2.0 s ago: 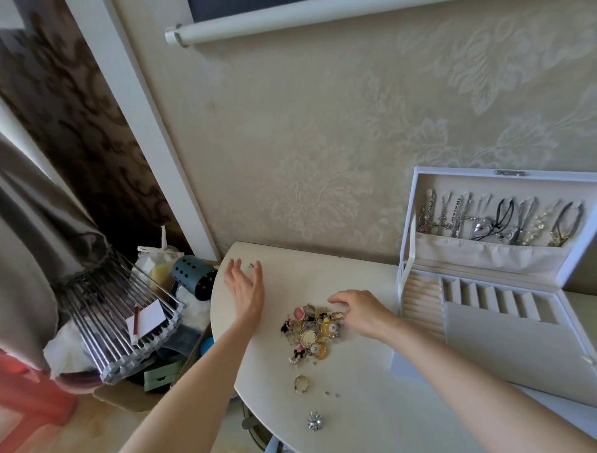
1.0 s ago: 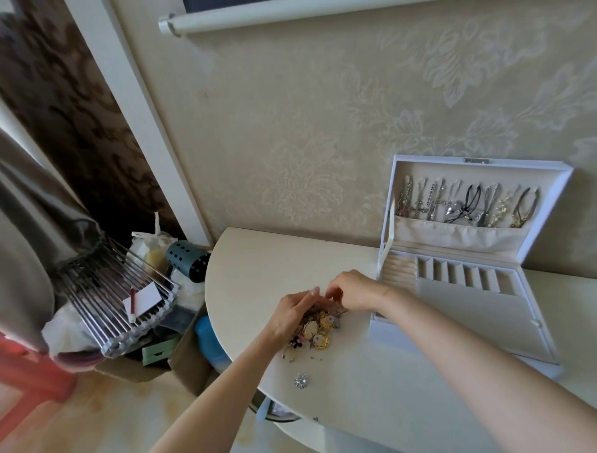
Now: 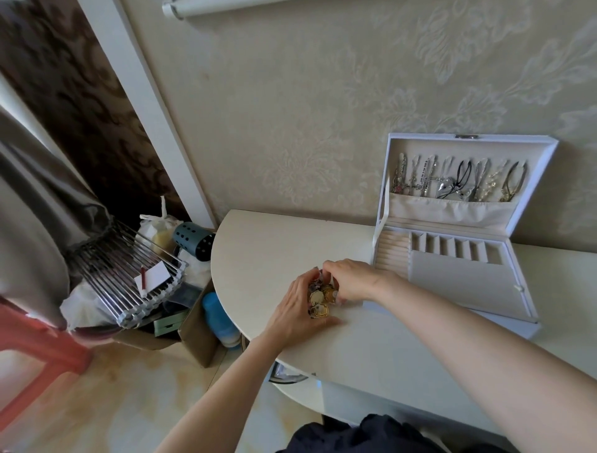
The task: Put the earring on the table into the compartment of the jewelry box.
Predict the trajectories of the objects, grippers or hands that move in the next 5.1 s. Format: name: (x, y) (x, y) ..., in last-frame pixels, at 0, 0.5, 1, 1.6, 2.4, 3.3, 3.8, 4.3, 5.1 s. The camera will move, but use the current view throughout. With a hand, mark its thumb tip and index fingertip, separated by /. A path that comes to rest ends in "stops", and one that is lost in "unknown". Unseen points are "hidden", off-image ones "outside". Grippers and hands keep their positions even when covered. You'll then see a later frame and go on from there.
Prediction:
pink round earring: hidden hidden hidden hidden hidden hidden hidden (316, 283) (347, 239)
pink round earring: hidden hidden hidden hidden (297, 279) (292, 277) (296, 275) (296, 273) (334, 236)
left hand: (343, 320)/(317, 268) (306, 302)/(309, 291) (314, 306)/(319, 285) (320, 304)/(325, 291) (295, 279)/(289, 279) (289, 278)/(287, 272) (295, 278)/(290, 271) (296, 277)/(291, 271) (336, 240)/(334, 232)
right hand: (336, 302)/(325, 276) (334, 291)/(314, 279) (337, 284)/(328, 277) (340, 278)/(331, 281) (343, 267)/(332, 271) (315, 280)/(306, 278) (320, 276)/(314, 276) (316, 286)/(312, 278) (348, 244)/(350, 237)

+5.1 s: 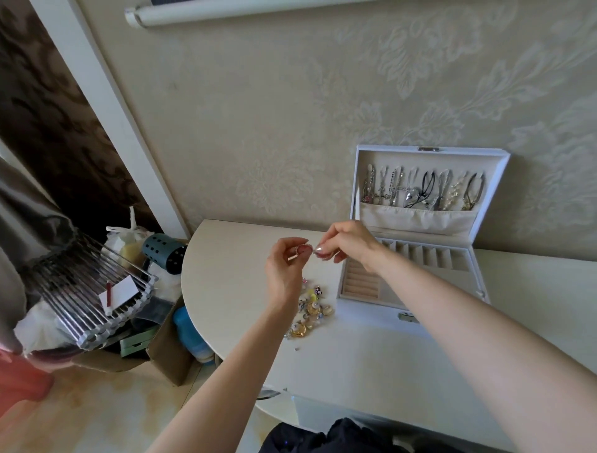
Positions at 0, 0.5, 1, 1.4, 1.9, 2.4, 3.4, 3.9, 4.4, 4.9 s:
pink round earring: (318, 250) (431, 244) (448, 252) (445, 254) (443, 256) hidden hidden hidden (446, 254) (446, 254)
pink round earring: (306, 248) (407, 244) (425, 250) (424, 250) (426, 248) (431, 248) (449, 257) (448, 260) stops
left hand: (308, 251)/(306, 243) (406, 250)/(407, 244) (427, 256)/(427, 249) (425, 254)/(423, 249) (430, 251)/(424, 247) (433, 254)/(426, 249) (437, 275)/(437, 252) (396, 261)/(411, 257) (287, 274)/(286, 269) (304, 281)/(296, 277)
right hand: (320, 255)/(322, 248) (437, 249)/(423, 236) (457, 258)/(446, 244) (447, 250)/(442, 247) (451, 253)/(444, 249) (436, 252)/(436, 250) (449, 262)/(449, 262) (426, 243)/(424, 250) (338, 257)/(335, 262) (327, 264)/(318, 271)

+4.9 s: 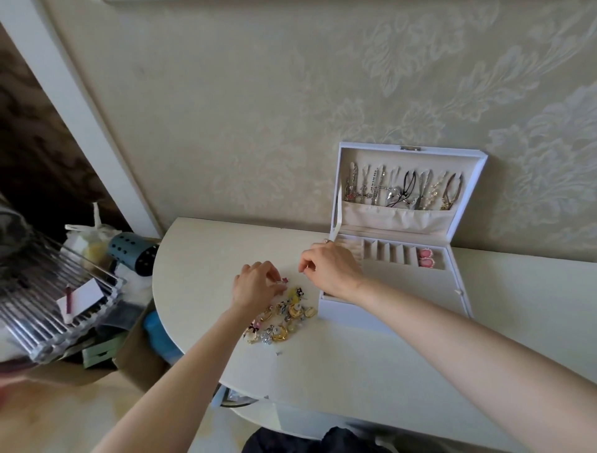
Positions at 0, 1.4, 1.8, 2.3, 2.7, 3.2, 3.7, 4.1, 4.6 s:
small silver earring: hidden (250, 289) (246, 289) (277, 265) (341, 249) (347, 244) (353, 240) hidden hidden
small silver earring: hidden hidden (256, 295) (282, 256) (356, 239) (366, 242) (367, 242) (359, 241) (356, 242)
left hand: (284, 282)/(276, 277) (252, 291)/(248, 285) (242, 294)/(244, 287) (276, 264)/(273, 267) (334, 249)/(337, 248) (340, 232)/(336, 229) (340, 240)/(341, 234) (340, 242)/(346, 235) (289, 256)/(293, 248)
right hand: (308, 264)/(299, 271) (259, 297)/(252, 293) (258, 300)/(254, 298) (286, 259)/(287, 250) (359, 244)/(356, 234) (363, 250)/(360, 241) (363, 250)/(363, 242) (361, 247)/(357, 241) (353, 248)/(348, 247)

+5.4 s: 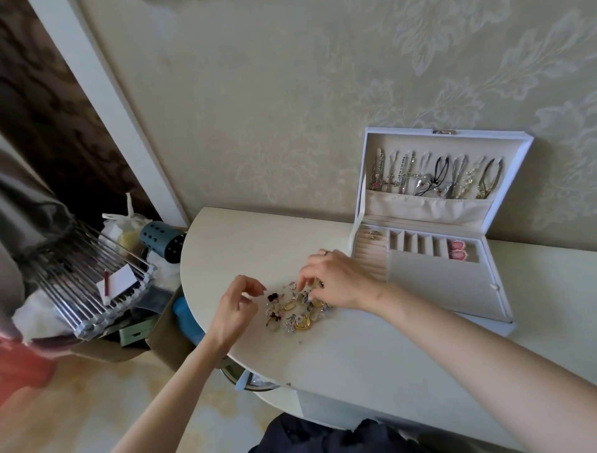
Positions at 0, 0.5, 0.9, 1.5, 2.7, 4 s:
blue crystal flower earring: (290, 324) (290, 324) (294, 321) (337, 250) (376, 239) (373, 243)
left hand: (252, 308)/(262, 295) (271, 317)/(273, 310) (268, 308)/(266, 305) (330, 274)/(330, 263) (358, 265)/(368, 254) (263, 308)/(253, 299)
right hand: (306, 291)/(296, 287) (292, 322)/(287, 307) (290, 324)/(284, 319) (330, 262)/(338, 246) (386, 248)/(377, 242) (295, 274)/(285, 271)

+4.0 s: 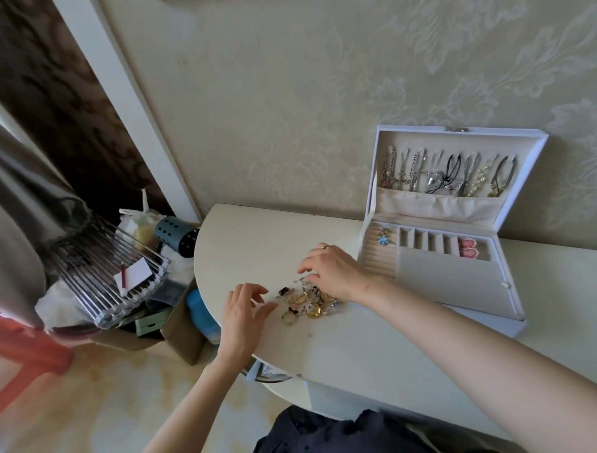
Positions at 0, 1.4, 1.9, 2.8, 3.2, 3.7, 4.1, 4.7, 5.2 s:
pearl earring: hidden (359, 242) (403, 240) (405, 238) (405, 238) (407, 235) (406, 227) (407, 224) (410, 236)
pearl earring: hidden (365, 240) (410, 237) (410, 234) (411, 232) (411, 230) (411, 229) (411, 226) (421, 238)
left hand: (274, 302)/(265, 293) (353, 248)/(354, 246) (411, 228)/(405, 243) (396, 234)/(407, 230) (403, 234)/(404, 233) (392, 228)/(395, 221) (405, 235)/(401, 223) (408, 224)/(407, 213) (407, 238)/(408, 229)
right hand: (306, 269)/(296, 266) (364, 238)/(356, 233) (411, 242)/(406, 231) (414, 231)/(410, 229) (420, 228)/(414, 228) (427, 222)/(419, 221) (409, 237)/(401, 223) (415, 236)/(410, 217) (422, 238)/(419, 235)

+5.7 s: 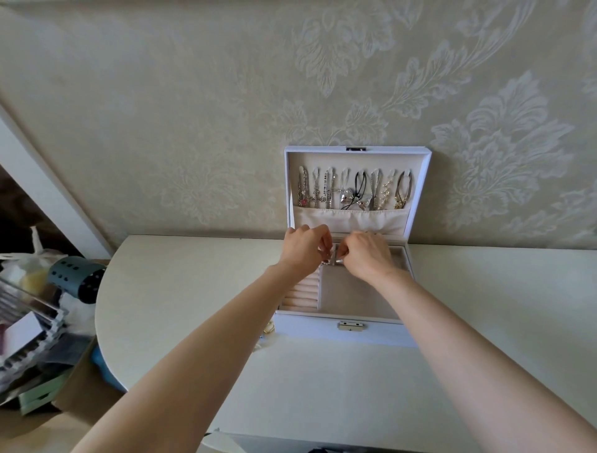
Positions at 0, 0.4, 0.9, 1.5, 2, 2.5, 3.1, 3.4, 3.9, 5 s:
pearl earring: (339, 260) hidden hidden hidden hidden (324, 252) stops
black bow earring: hidden hidden hidden hidden hidden (214, 350) (214, 350) (214, 350) (217, 350) (188, 317)
small dark stud earring: hidden hidden hidden hidden hidden hidden (244, 302) (253, 306) (250, 288) (214, 316)
left hand: (322, 251)/(328, 244) (320, 249)/(327, 242) (321, 254)/(329, 242) (320, 252)/(325, 242) (264, 268)/(262, 261) (209, 302)/(211, 297) (202, 331)/(202, 321) (208, 327)/(203, 319) (220, 348)/(216, 343) (182, 312)/(180, 314)
right hand: (349, 249)/(344, 249) (344, 252)/(344, 247) (350, 250)/(343, 248) (349, 252)/(343, 248) (298, 256)/(295, 256) (253, 288)/(243, 294) (256, 292)/(246, 298) (258, 297)/(249, 302) (255, 288)/(241, 289) (208, 310)/(209, 309)

